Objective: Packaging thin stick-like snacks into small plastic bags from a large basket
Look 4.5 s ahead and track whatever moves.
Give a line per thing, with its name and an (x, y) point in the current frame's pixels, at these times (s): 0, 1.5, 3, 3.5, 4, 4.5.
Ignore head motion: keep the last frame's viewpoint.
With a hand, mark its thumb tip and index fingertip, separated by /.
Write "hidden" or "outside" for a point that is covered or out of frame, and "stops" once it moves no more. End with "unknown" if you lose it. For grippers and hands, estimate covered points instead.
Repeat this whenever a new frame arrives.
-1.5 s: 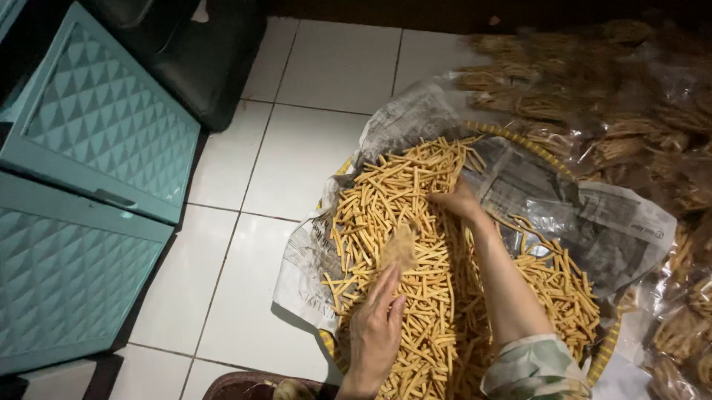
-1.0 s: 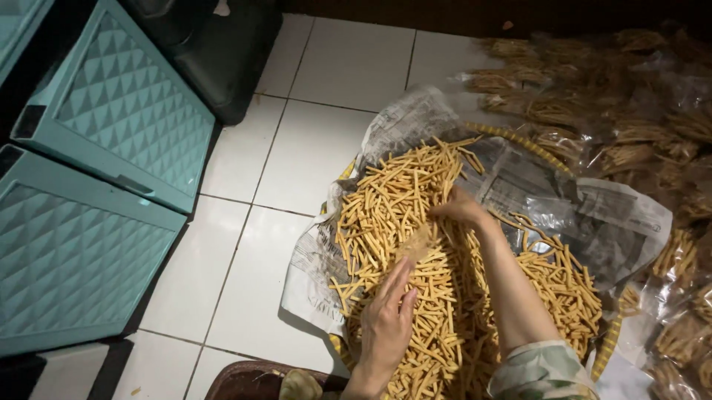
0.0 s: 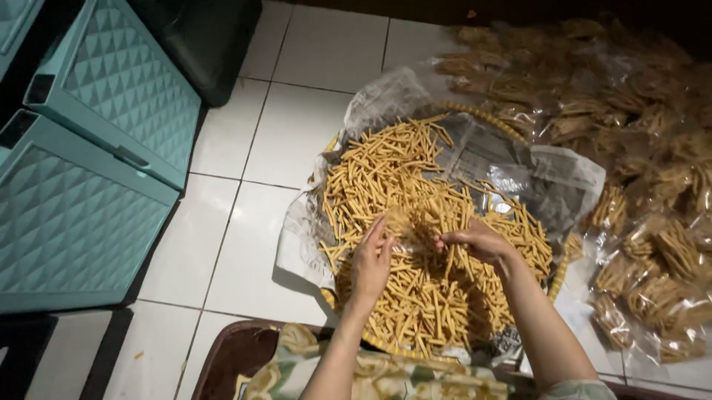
small clear plastic bag: (398, 224) (402, 233) (410, 246) (390, 210) (382, 209) (417, 243)
handful of yellow snack sticks: (454, 240) (415, 272) (421, 243) (423, 255) (429, 261) (425, 274)
left hand: (391, 239)/(386, 217) (383, 236)/(405, 227) (381, 242)/(406, 251) (413, 245)/(404, 216) (375, 234)/(360, 205) (422, 247)/(438, 250)
right hand: (438, 238)/(443, 236) (410, 302)/(402, 289) (397, 249)/(411, 215) (404, 270)/(414, 255) (410, 282)/(420, 262) (407, 287)/(411, 285)

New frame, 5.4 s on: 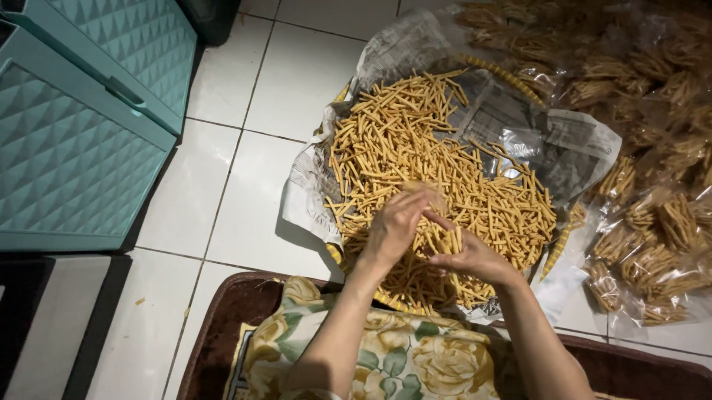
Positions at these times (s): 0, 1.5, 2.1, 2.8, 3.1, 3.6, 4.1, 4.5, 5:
small clear plastic bag: (424, 197) (408, 185) (412, 186) (423, 186) (426, 186) (403, 198) (420, 211) (432, 198) (411, 168)
handful of yellow snack sticks: (441, 239) (440, 230) (452, 239) (450, 217) (455, 226) hidden hidden hidden hidden
left hand: (426, 206)/(438, 196) (437, 224)/(446, 213) (440, 230)/(451, 216) (440, 226)/(461, 206) (436, 228)/(464, 208) (417, 217)/(433, 186) (424, 221)/(438, 188) (441, 257)/(436, 197) (425, 229)/(422, 217)
right hand: (427, 268)/(427, 214) (431, 256)/(436, 231) (436, 243)/(440, 232) (436, 233)/(441, 201) (447, 225)/(450, 195) (476, 181)/(455, 189) (433, 230)/(423, 202) (433, 194)/(448, 198) (432, 232)/(426, 216)

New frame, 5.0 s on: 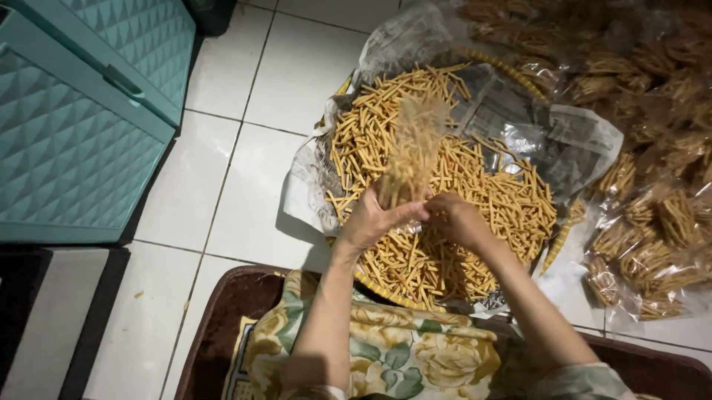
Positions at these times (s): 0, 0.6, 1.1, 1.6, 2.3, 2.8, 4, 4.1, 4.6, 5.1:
small clear plastic bag: (412, 158) (372, 157) (368, 159) (360, 157) (364, 155) (388, 161) (459, 196) (460, 198) (464, 220) (450, 235)
small bunch of yellow snack sticks: hidden hidden (416, 235) hidden hidden (435, 220) (506, 195) (492, 197) hidden hidden
left hand: (425, 219)/(422, 207) (398, 199)/(401, 167) (392, 187)/(395, 166) (370, 176)/(386, 154) (378, 177)/(384, 160) (412, 193)/(412, 188) (434, 212)/(434, 187) (429, 214)/(434, 189) (453, 254)/(456, 221) (459, 262)/(462, 229)
right hand: (431, 224)/(425, 208) (429, 232)/(424, 225) (425, 240)/(419, 233) (412, 210)/(417, 213) (414, 228)/(421, 223) (444, 231)/(439, 222) (528, 217)/(513, 196) (520, 221)/(504, 199) (512, 211)/(489, 209) (491, 212)/(468, 212)

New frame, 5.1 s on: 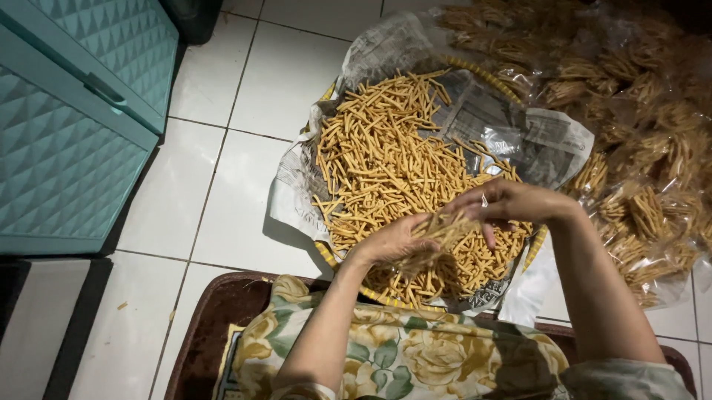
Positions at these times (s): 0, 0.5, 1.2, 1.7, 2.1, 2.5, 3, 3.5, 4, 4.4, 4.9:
small clear plastic bag: (436, 237) (427, 240) (428, 242) (423, 244) (423, 238) (422, 239) (429, 228) (422, 240) stops
left hand: (445, 263)/(447, 231) (440, 255)/(447, 231) (435, 233)/(446, 230) (444, 242)/(447, 226) (439, 250)/(443, 228) (441, 256)/(443, 233) (438, 250)/(437, 236) (443, 255)/(441, 240) (436, 238)/(444, 234) (437, 226)/(447, 229) (444, 249)/(452, 240)
right hand: (473, 214)/(452, 214) (456, 215)/(443, 214) (460, 221)/(446, 213) (453, 220)/(447, 223) (454, 207)/(443, 213) (446, 224)/(439, 222) (472, 175)/(461, 196) (437, 218)/(433, 218) (454, 209)/(452, 212) (439, 228)/(440, 233) (435, 234)/(425, 221)

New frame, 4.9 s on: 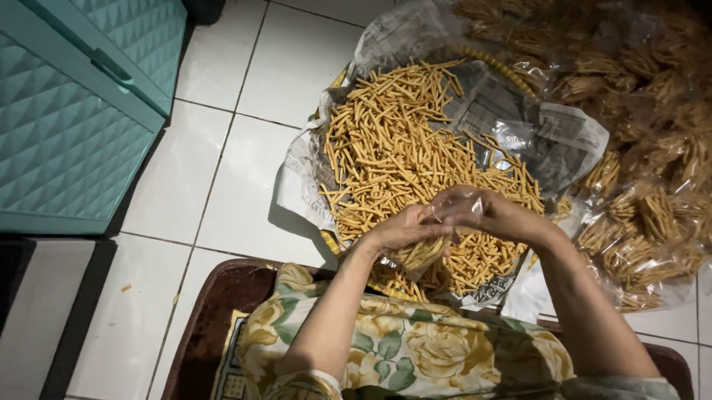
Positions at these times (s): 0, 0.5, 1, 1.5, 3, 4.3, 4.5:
small clear plastic bag: (428, 236) (445, 208) (422, 167) (415, 161) (380, 136) (452, 184) (458, 188)
left hand: (453, 241)/(460, 232) (451, 241)/(452, 223) (434, 214)/(429, 199) (428, 206)/(425, 191) (394, 167)/(397, 154) (435, 214)/(434, 178) (429, 215)/(435, 181)
right hand: (444, 226)/(434, 212) (476, 185)/(479, 196) (478, 213)/(486, 208) (468, 202)/(470, 197) (436, 178)/(435, 168) (555, 178)/(534, 157) (544, 174)/(526, 168)

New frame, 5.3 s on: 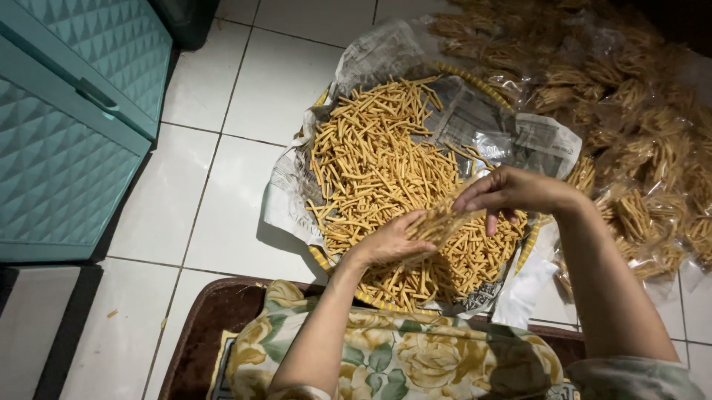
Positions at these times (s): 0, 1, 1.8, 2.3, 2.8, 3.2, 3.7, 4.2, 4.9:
small clear plastic bag: (437, 224) (430, 230) (428, 236) (421, 232) (424, 235) (427, 239) (424, 243) (417, 245) (417, 248)
left hand: (439, 257)/(438, 223) (439, 266)/(440, 232) (440, 245)/(442, 237) (434, 250)/(430, 233) (431, 257)/(434, 233) (435, 254)/(440, 228) (431, 243)/(439, 235) (437, 251)/(436, 226) (444, 260)/(441, 231)
right hand: (471, 208)/(456, 209) (461, 205)/(450, 204) (456, 205)/(447, 200) (448, 207)/(434, 197) (450, 217)/(440, 212) (459, 220)/(452, 223) (459, 218)/(450, 223) (448, 227)/(443, 223) (449, 230)/(443, 229)

